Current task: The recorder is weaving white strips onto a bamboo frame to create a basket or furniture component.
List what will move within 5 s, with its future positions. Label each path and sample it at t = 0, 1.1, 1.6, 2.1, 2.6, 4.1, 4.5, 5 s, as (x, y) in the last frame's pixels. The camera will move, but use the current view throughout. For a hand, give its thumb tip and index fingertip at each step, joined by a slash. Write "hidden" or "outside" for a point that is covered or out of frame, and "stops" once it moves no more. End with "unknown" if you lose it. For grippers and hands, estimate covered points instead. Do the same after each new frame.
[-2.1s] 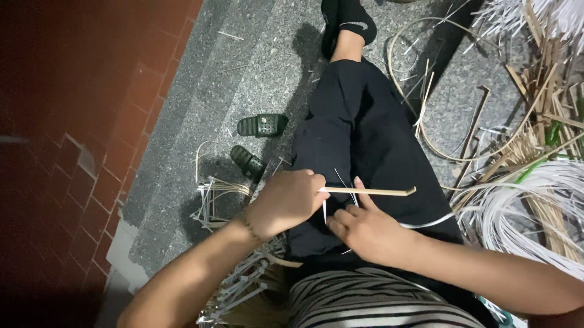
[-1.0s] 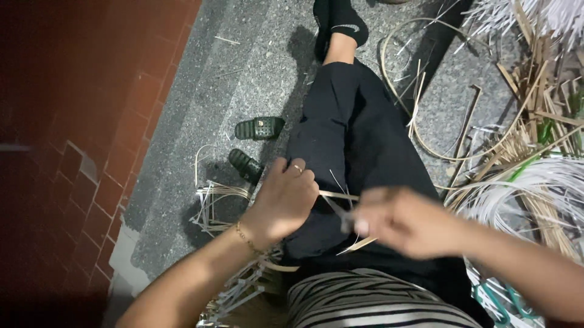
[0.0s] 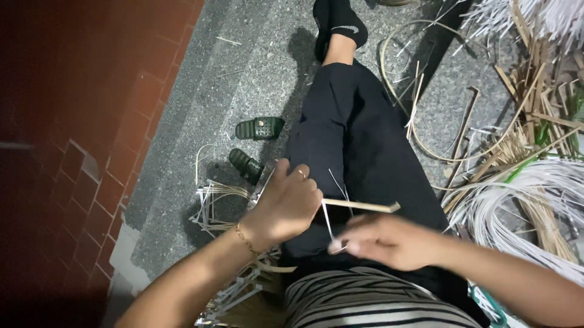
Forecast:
U-shaped bamboo frame with crossbar: (322, 200) (324, 223) (324, 219) (322, 212) (321, 211) (314, 220) (317, 239) (311, 218)
white wrapping strip: (330, 232) (331, 210) (332, 192) (338, 188) (344, 200) (333, 246) (349, 225) (351, 194)
left hand: (314, 204)/(308, 207) (321, 220)/(312, 222) (322, 227)/(313, 223) (321, 218)/(310, 220) (324, 219)/(309, 222) (325, 226)/(320, 225) (337, 246)/(325, 243) (334, 227)/(327, 223)
right hand: (349, 242)/(336, 242) (337, 215)/(332, 218) (340, 194)/(338, 200) (351, 195)/(346, 199) (359, 202)/(350, 210) (342, 245)/(339, 252) (354, 231)/(356, 238) (363, 199)/(357, 206)

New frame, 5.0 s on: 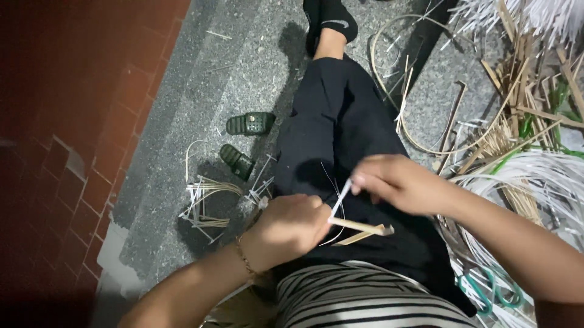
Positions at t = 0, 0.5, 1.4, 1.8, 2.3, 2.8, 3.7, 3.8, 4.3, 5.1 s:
U-shaped bamboo frame with crossbar: (306, 215) (297, 210) (294, 211) (295, 211) (291, 216) (275, 213) (274, 212) (269, 209) stops
white wrapping strip: (345, 191) (345, 233) (337, 246) (339, 249) (339, 246) (339, 218) (343, 202) (351, 213) (337, 241) (349, 236)
left hand: (328, 224)/(321, 220) (328, 220)/(317, 221) (331, 223)/(320, 223) (330, 222)/(320, 222) (332, 228)/(325, 226) (335, 235)/(328, 233) (338, 237)/(328, 234) (335, 229)/(324, 228) (333, 225)/(323, 224) (336, 223)/(327, 223)
right hand: (357, 196)/(351, 203) (356, 232)/(348, 236) (349, 255)/(336, 257) (357, 261)/(343, 263) (344, 249)/(337, 256) (346, 233)/(342, 233) (351, 211)/(351, 213) (357, 216)/(358, 218) (357, 244)/(347, 244) (357, 234)/(353, 236)

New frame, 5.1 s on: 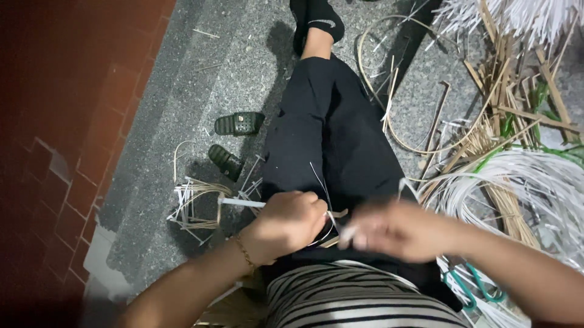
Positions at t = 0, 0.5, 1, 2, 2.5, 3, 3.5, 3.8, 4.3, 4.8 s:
U-shaped bamboo frame with crossbar: (261, 205) (266, 203) (270, 202) (273, 165) (275, 170) (276, 165) (265, 200) (269, 189) (265, 198) (280, 185)
white wrapping strip: (342, 234) (372, 178) (386, 161) (364, 124) (291, 145) (318, 131) (302, 158) (332, 134) (313, 224) (326, 235)
left hand: (330, 221)/(320, 221) (334, 224)/(331, 221) (339, 225)/(334, 221) (332, 174)/(334, 172) (331, 183)/(337, 181) (347, 189)/(343, 183) (312, 195)/(316, 206) (357, 194)/(350, 189) (334, 190)/(336, 182) (349, 197)/(350, 194)
right hand: (351, 232)/(347, 234) (350, 248)/(339, 250) (350, 224)/(342, 223) (347, 214)/(346, 197) (340, 201)/(339, 193) (344, 202)/(341, 191) (332, 214)/(326, 215) (345, 171)/(347, 168) (339, 230)/(341, 221) (367, 175)/(360, 195)

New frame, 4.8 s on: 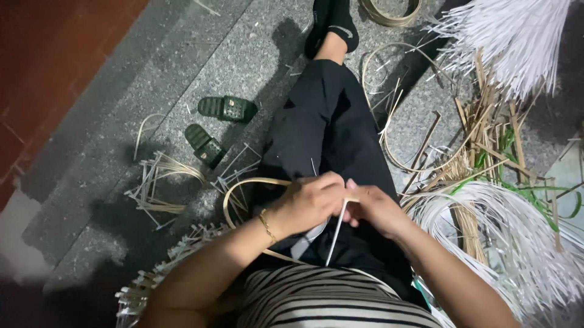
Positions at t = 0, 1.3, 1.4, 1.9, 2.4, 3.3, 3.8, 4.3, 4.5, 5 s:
U-shaped bamboo frame with crossbar: (269, 181) (276, 186) (276, 187) (275, 188) (277, 180) (311, 184) (308, 184) (306, 183) (306, 181) (308, 189)
white wrapping strip: (310, 237) (345, 205) (351, 252) (356, 248) (342, 192) (342, 168) (337, 176) (335, 160) (335, 161) (330, 171)
left hand: (342, 199)/(345, 196) (349, 194)/(346, 193) (348, 195)/(348, 191) (346, 194)/(351, 192) (353, 190)/(348, 187) (335, 177)/(328, 175) (327, 177)/(329, 173) (330, 181)/(328, 179) (328, 179)/(324, 177) (328, 185)/(328, 180)
right hand: (354, 184)/(343, 202) (367, 228)/(364, 224) (367, 238)/(357, 228) (368, 254)/(353, 237) (354, 178)/(346, 196) (338, 182)/(331, 185) (332, 195)/(328, 189) (334, 185)/(341, 172) (344, 186)/(351, 170) (332, 167)/(336, 168)

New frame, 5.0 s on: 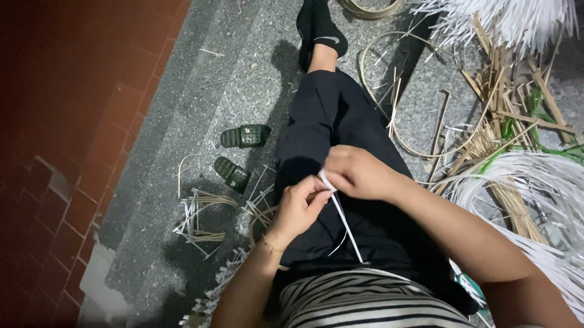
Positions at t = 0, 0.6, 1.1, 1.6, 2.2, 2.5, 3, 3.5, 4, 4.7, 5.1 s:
U-shaped bamboo frame with crossbar: (308, 200) (303, 219) (317, 211) (325, 189) (384, 163) (387, 175) (343, 146) (333, 172) (232, 192) hidden hidden
white wrapping strip: (325, 179) (329, 188) (324, 165) (338, 134) (459, 194) (463, 214) hidden hidden hidden hidden hidden
green-handled scissors: (469, 287) (469, 287) (469, 287) (460, 254) (501, 306) (476, 309) (476, 290) stops
long curved bamboo strip: (429, 156) (429, 156) (429, 156) (429, 156) (429, 156) (429, 156) (429, 156) (429, 156) (430, 165) (290, 230) (346, 243)
left hand: (328, 193)/(327, 188) (317, 207)/(323, 200) (315, 201)/(320, 195) (322, 159)/(320, 153) (423, 245)/(427, 234) (430, 259)/(428, 250) (272, 99)/(278, 88) (274, 138)/(284, 128) (188, 188)/(190, 185) (303, 145)/(305, 134) (299, 158)/(306, 149)
right hand: (326, 176)/(331, 176) (340, 186)/(340, 183) (324, 196)/(318, 200) (459, 253)/(459, 227) (488, 315)/(477, 277) outside/(454, 293) (462, 274)/(475, 246) (395, 169)/(377, 185) (431, 167)/(430, 159) (324, 247)/(319, 237) (517, 134)/(516, 130)

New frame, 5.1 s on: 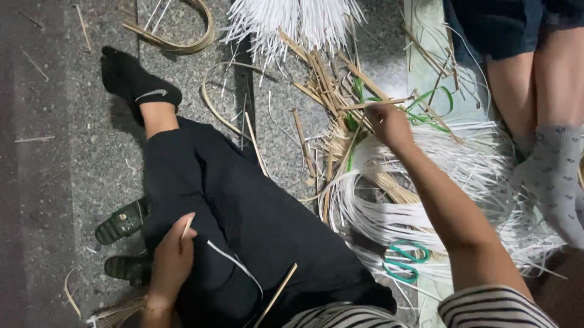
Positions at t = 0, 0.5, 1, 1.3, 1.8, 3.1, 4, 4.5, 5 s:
long curved bamboo strip: (269, 305) (280, 305) (188, 239) (185, 235) outside outside outside outside outside
short bamboo stick with bent end: hidden hidden hidden hidden (317, 198) (266, 236) (256, 225) hidden hidden
left hand: (188, 231)/(192, 214) (182, 242)/(181, 230) (189, 243)/(187, 234) (182, 237)/(185, 232) (190, 243)/(197, 226) (219, 243)/(218, 230) (241, 248)/(229, 232) (228, 248)/(220, 233) (232, 245)/(223, 233)
right hand: (367, 115)/(365, 111) (362, 88)/(366, 86) (350, 70)/(350, 73) (369, 51)/(365, 48) (345, 144)/(339, 157) (265, 210)/(264, 213) (284, 188)/(284, 186) (262, 137)/(255, 131) (329, 82)/(334, 81)

